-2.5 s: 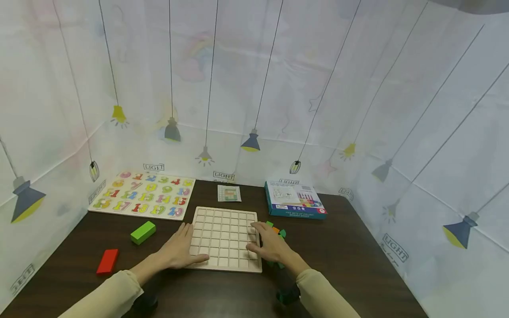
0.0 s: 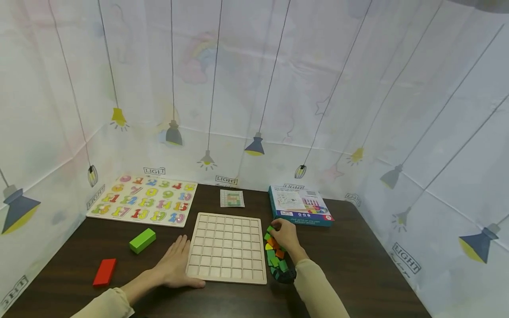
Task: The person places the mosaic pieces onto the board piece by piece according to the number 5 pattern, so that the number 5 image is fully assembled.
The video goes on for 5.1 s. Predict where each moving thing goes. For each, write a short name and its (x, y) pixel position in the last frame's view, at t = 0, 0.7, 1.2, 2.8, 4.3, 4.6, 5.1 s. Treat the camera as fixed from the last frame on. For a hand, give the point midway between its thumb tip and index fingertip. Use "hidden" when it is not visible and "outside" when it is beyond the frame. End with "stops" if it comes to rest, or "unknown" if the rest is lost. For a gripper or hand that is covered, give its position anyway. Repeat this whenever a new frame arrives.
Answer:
light green square tile: (270, 230) (255, 224) (245, 227) stops
light green square tile: (267, 237) hidden hidden hidden (249, 223) (240, 226) (236, 227)
right hand: (279, 225) (265, 220) (256, 223) unknown

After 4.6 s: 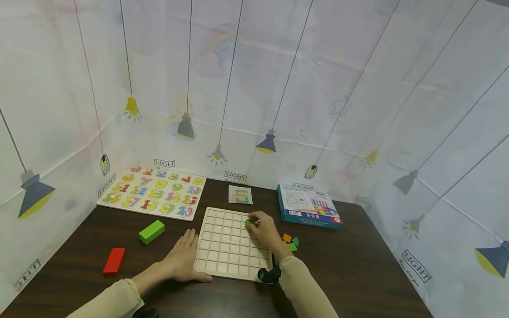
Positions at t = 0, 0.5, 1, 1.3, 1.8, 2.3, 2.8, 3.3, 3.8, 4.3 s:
right hand: (257, 218) (254, 220) (252, 221) (254, 220) (268, 221) (287, 227) (302, 233) (302, 240) stops

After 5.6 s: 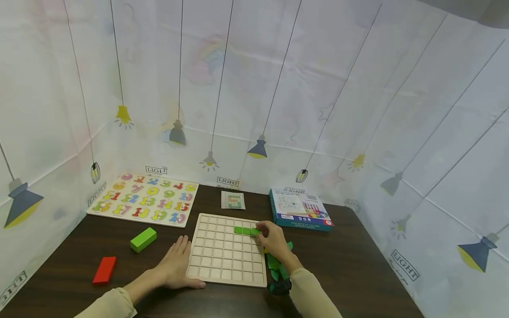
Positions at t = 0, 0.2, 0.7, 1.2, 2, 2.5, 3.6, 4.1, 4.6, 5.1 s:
light green square tile: (255, 232) (249, 229) (236, 228) (229, 227) stops
right hand: (265, 227) (259, 224) (247, 223) (240, 224) (239, 224) (248, 222) (288, 239) (295, 248) stops

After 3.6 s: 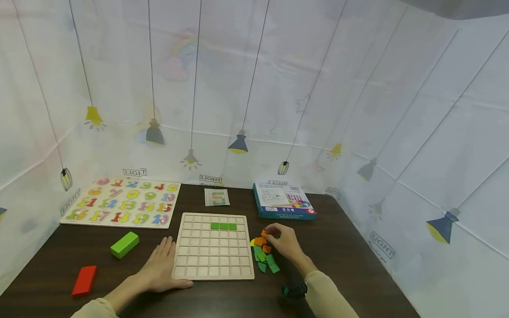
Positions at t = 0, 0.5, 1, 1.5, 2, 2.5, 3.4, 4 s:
right hand: (274, 231) (280, 239) (279, 244) (277, 242) (273, 230) (284, 229) (280, 231) (279, 226)

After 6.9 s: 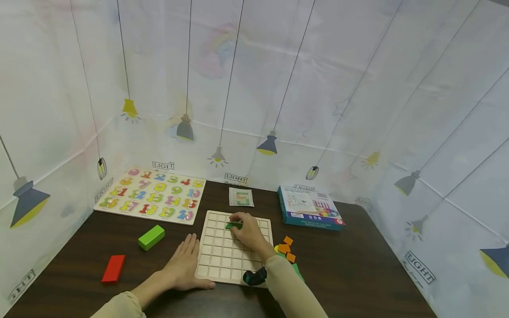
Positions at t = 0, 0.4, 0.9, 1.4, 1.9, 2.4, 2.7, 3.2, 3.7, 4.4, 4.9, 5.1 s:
right hand: (241, 221) (252, 219) (275, 223) (297, 230) (306, 240) (305, 251) (303, 256) (303, 259) (303, 259) (301, 250) (291, 243) (290, 244)

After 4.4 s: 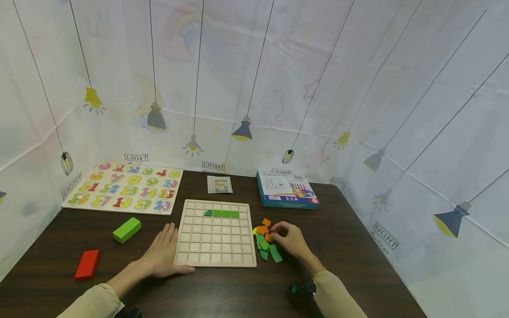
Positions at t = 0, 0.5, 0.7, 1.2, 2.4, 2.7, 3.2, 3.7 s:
orange square tile: (262, 230) (260, 230) (260, 229) (248, 223) (210, 220) stops
right hand: (279, 231) (269, 226) (268, 226) (258, 218) (221, 213) stops

